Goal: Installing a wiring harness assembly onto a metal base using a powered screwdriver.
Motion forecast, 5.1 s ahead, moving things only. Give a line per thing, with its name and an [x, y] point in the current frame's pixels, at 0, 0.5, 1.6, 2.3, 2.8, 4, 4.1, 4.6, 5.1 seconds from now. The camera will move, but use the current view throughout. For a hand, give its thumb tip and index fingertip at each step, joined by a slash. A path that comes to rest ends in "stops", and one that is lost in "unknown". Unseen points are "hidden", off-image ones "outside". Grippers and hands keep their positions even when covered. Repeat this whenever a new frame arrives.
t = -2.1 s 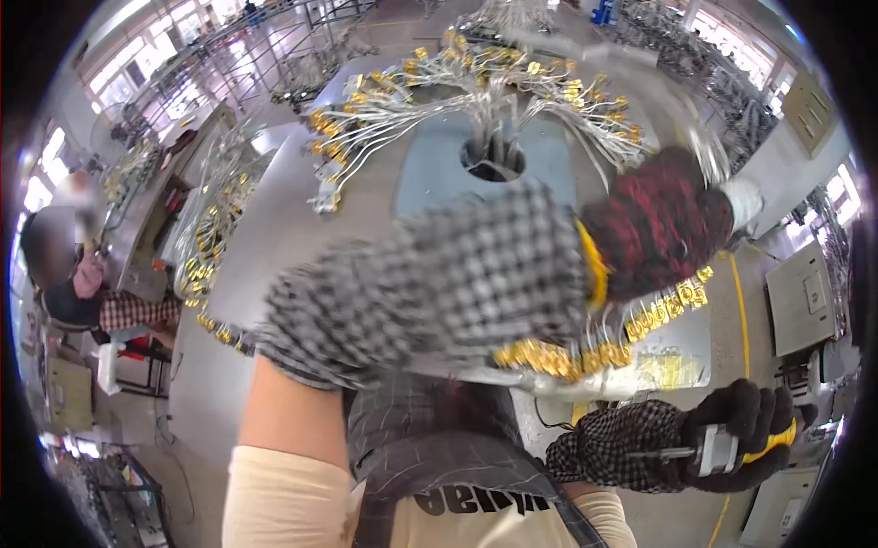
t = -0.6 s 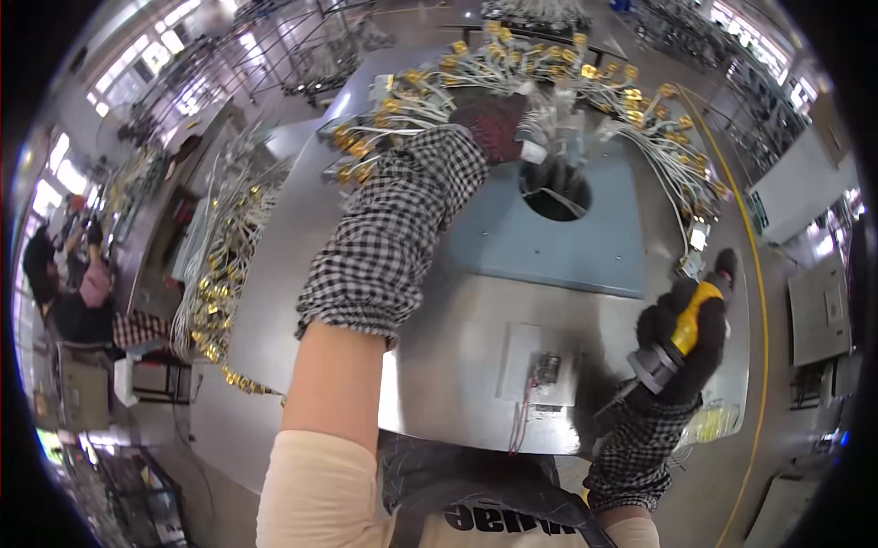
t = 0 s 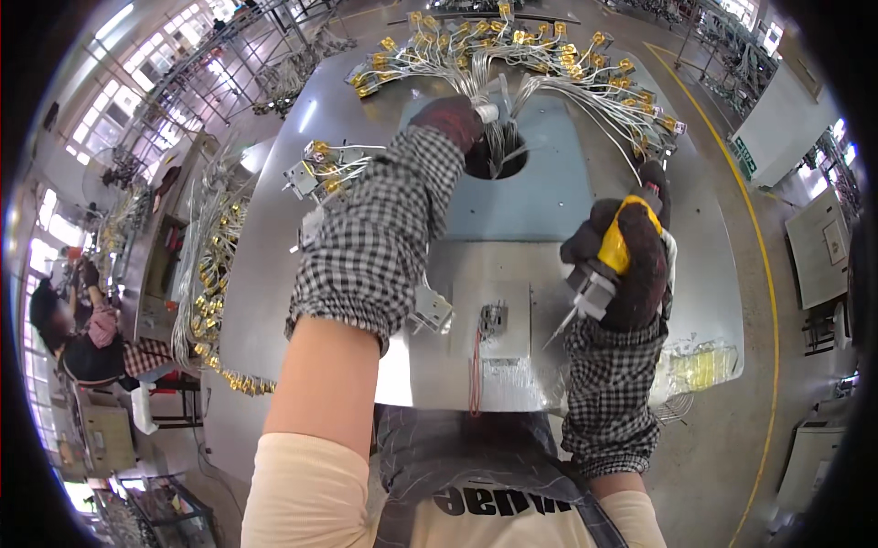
powered screwdriver with yellow tape: [613, 258] [613, 239] [578, 299] [600, 278] [626, 264] [629, 267] [629, 268] [595, 288] [606, 295]
bundle of wired metal thermostats: [336, 175] [357, 226] stops
metal thermostat with white lead: hidden hidden hidden hidden hidden [480, 336] [473, 316] [495, 313] [492, 322]
left hand: [481, 125]/[471, 114] [437, 347]/[449, 330] [504, 351]/[485, 290] [420, 343]/[426, 319] [452, 353]/[486, 316] [492, 353]/[503, 296] [487, 338]/[487, 281] [514, 341]/[499, 276] [440, 346]/[445, 286]
right hand: [633, 208]/[600, 202] [632, 198]/[634, 161] [577, 297]/[691, 185] [637, 278]/[693, 194] [678, 263]/[732, 184] [655, 252]/[727, 184] [665, 257]/[730, 185] [615, 287]/[731, 214] [636, 292]/[693, 201]

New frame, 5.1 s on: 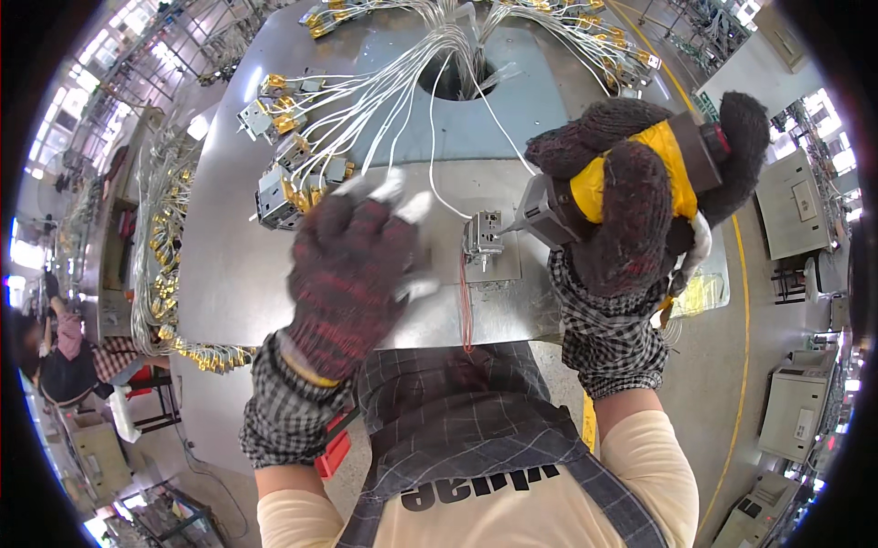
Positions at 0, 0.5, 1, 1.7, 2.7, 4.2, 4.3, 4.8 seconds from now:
powered screwdriver with yellow tape: [617, 182] [599, 177] [655, 164] [604, 177] [587, 170] [600, 181] [598, 179] [657, 164]
metal thermostat with white lead: hidden [361, 249] [487, 245] [484, 230] [522, 255] stops
metal thermostat with white lead: [276, 199] [276, 199] [276, 199] [276, 199] [276, 199] hidden hidden [484, 254]
left hand: [418, 274]/[421, 200] [380, 283]/[379, 197] [494, 282]/[489, 200] [501, 263]/[479, 203] [399, 285]/[425, 229] [356, 203]/[303, 147] [297, 207]/[277, 162] [486, 290]/[490, 207]
right hand: [658, 169]/[695, 94] [650, 151]/[656, 91] [704, 143]/[712, 84] [603, 147]/[685, 84] [597, 162]/[656, 76] [635, 159]/[710, 102] [624, 158]/[711, 91] [699, 139]/[745, 97]

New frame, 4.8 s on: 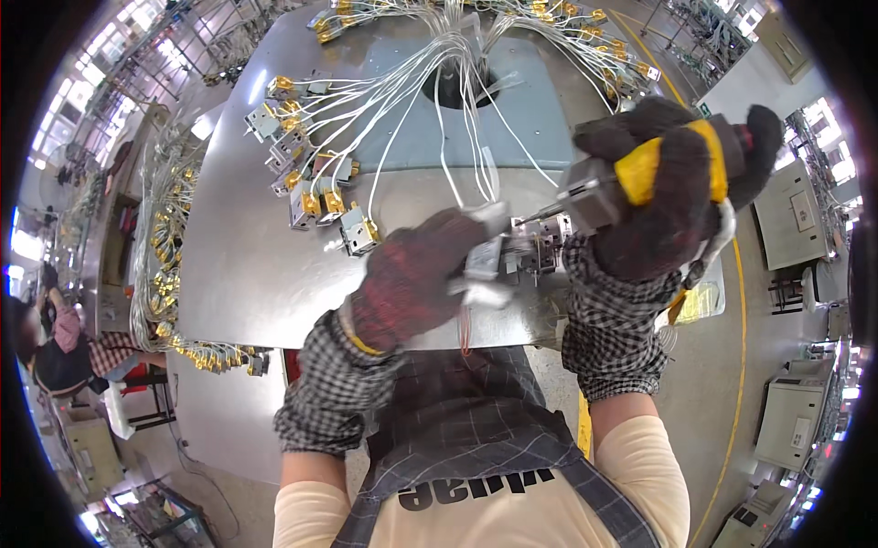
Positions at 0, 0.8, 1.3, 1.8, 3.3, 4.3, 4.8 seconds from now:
powered screwdriver with yellow tape: [648, 173] [596, 182] [617, 190] [620, 199] [610, 180] [596, 184] [595, 181]
metal thermostat with white lead: [483, 258] [482, 232] [488, 240] [488, 240] [488, 240] hidden hidden
metal thermostat with white lead: [358, 230] [358, 230] [388, 245] [417, 260] [477, 234] stops
metal thermostat with white lead: hidden hidden hidden [339, 205] [339, 205] [352, 221] [451, 258]
left hand: [484, 294]/[489, 214] [496, 268]/[477, 203] [360, 245]/[394, 219] [429, 290]/[426, 225] [488, 269]/[466, 204] [366, 220]/[334, 172] [456, 290]/[456, 211]
right hand: [686, 148]/[733, 107] [619, 149]/[607, 105] [617, 168]/[674, 93] [609, 164]/[711, 114] [621, 150]/[718, 107] [656, 188]/[639, 141] [566, 156]/[675, 95]

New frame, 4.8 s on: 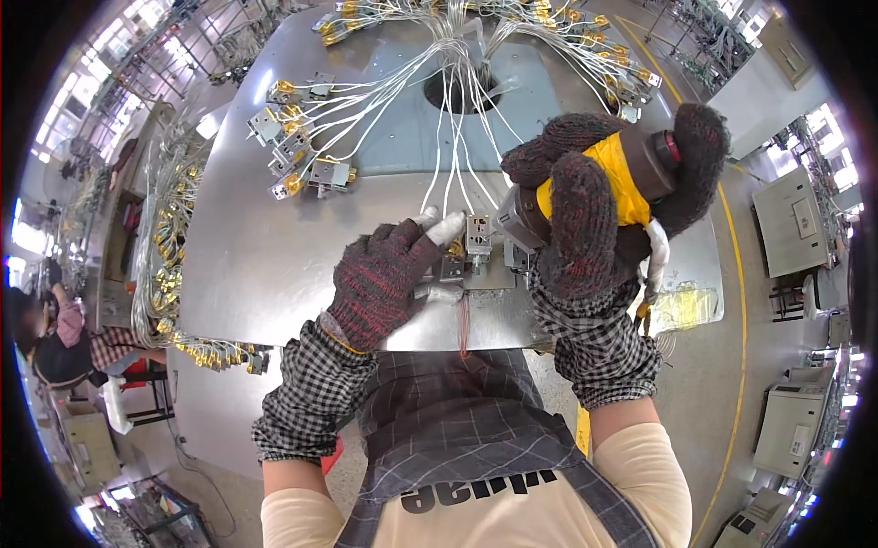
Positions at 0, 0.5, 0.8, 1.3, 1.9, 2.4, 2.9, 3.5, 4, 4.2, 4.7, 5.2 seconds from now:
powered screwdriver with yellow tape: [593, 186] [654, 173] [626, 177] [590, 189] [605, 177] [609, 183] [582, 201] [577, 207] [616, 202] [595, 198] [581, 192] [624, 181]
metal thermostat with white lead: [450, 260] [496, 241] [473, 233] [476, 235] [497, 245] [497, 245] hidden hidden hidden hidden hidden hidden
metal thermostat with white lead: hidden [466, 253] [445, 243] [448, 252] [451, 239] [473, 238] [482, 241] [482, 241] [482, 241] hidden hidden hidden
metal thermostat with white lead: hidden hidden hidden hidden hidden hidden hidden [387, 216] [480, 241] [480, 241] [473, 240] [473, 240]
metal thermostat with white lead: hidden hidden hidden hidden hidden hidden hidden hidden hidden hidden [428, 253] [471, 232]
left hand: [455, 292]/[456, 214] [498, 271]/[488, 205] [474, 269]/[465, 208] [472, 276]/[470, 210] [469, 279]/[456, 208] [470, 270]/[467, 210] [476, 248]/[457, 164] [409, 229]/[399, 162] [498, 268]/[480, 217] [499, 271]/[481, 215] [442, 276]/[446, 215] [489, 271]/[468, 212]
right hand: [564, 161]/[675, 101] [688, 143]/[736, 112] [622, 160]/[705, 116] [620, 177]/[606, 122] [611, 149]/[674, 97] [642, 165]/[703, 118] [585, 178]/[677, 117] [542, 193]/[651, 111] [646, 195]/[734, 133] [564, 199]/[707, 115] [573, 168]/[674, 97] [665, 158]/[718, 123]

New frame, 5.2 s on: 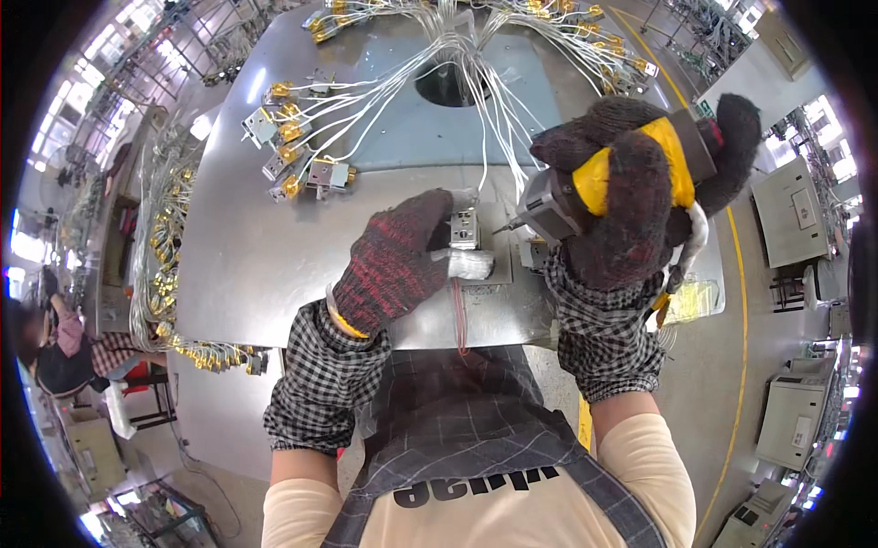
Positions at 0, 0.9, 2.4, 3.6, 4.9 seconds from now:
powered screwdriver with yellow tape: [620, 171] [590, 178] [580, 179] [628, 168] [588, 184]
metal thermostat with white lead: hidden [360, 235] [479, 235] [509, 256] hidden
metal thermostat with white lead: hidden hidden [348, 220] [463, 234] [473, 236]
left hand: [484, 267]/[462, 208] [381, 248]/[343, 193] [490, 271]/[476, 208] [476, 270]/[469, 207] [347, 204]/[345, 159]
right hand: [662, 147]/[714, 110] [588, 147]/[690, 85] [572, 157]/[675, 88] [660, 135]/[725, 97] [600, 168]/[672, 101]

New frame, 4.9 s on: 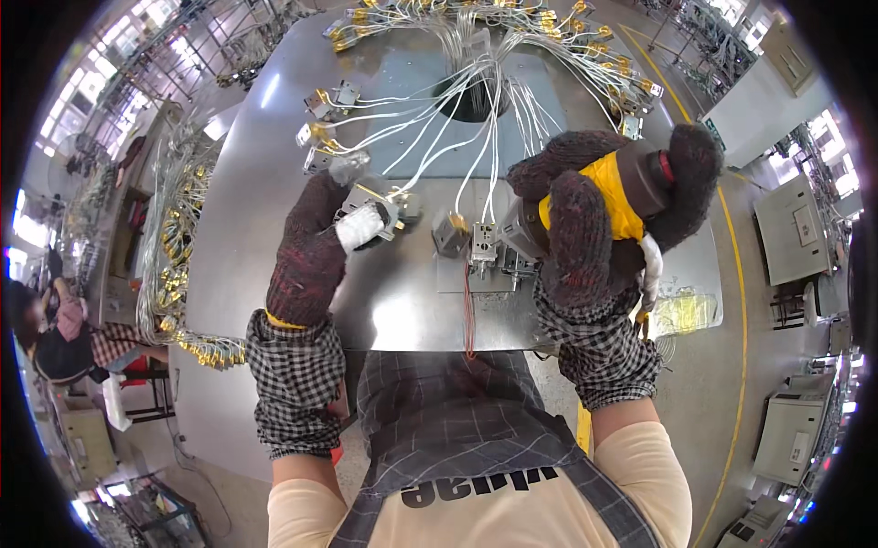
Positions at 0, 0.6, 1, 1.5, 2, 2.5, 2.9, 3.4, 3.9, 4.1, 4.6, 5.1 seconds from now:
powered screwdriver with yellow tape: [590, 199] [587, 189] [600, 190] [611, 197] [586, 193] [585, 194] [600, 186] [616, 187] [589, 191] [599, 192] [637, 187] [590, 195]
metal thermostat with white lead: [449, 233] [436, 255] [476, 242] [483, 251] [481, 245] [481, 243] [481, 243] [481, 243] [481, 243] [481, 243] [481, 243] hidden
metal thermostat with white lead: hidden hidden [415, 208] [415, 208] [415, 208] [424, 222] [431, 235] [482, 238] stops
metal thermostat with white lead: hidden [392, 190] [392, 190] [392, 190] [392, 190] [392, 190] [392, 190] [392, 190] [385, 207] [431, 236] [470, 239] [484, 244]
left hand: [366, 208]/[364, 166] [461, 286]/[457, 213] [490, 273]/[476, 216] [492, 277]/[478, 226] [494, 278]/[476, 221] [442, 256]/[443, 199] [441, 255]/[451, 200] [498, 279]/[480, 213] [386, 218]/[390, 166] [432, 263]/[429, 211] [493, 271]/[480, 206] [434, 234]/[408, 167]
right hand: [600, 184]/[670, 123] [597, 171]/[668, 92] [623, 191]/[720, 122] [640, 175]/[729, 133] [578, 173]/[677, 114] [570, 203]/[669, 126] [556, 185]/[652, 90] [632, 160]/[711, 114] [601, 201]/[655, 110] [578, 189]/[623, 97] [665, 163]/[735, 126] [587, 180]/[677, 108]

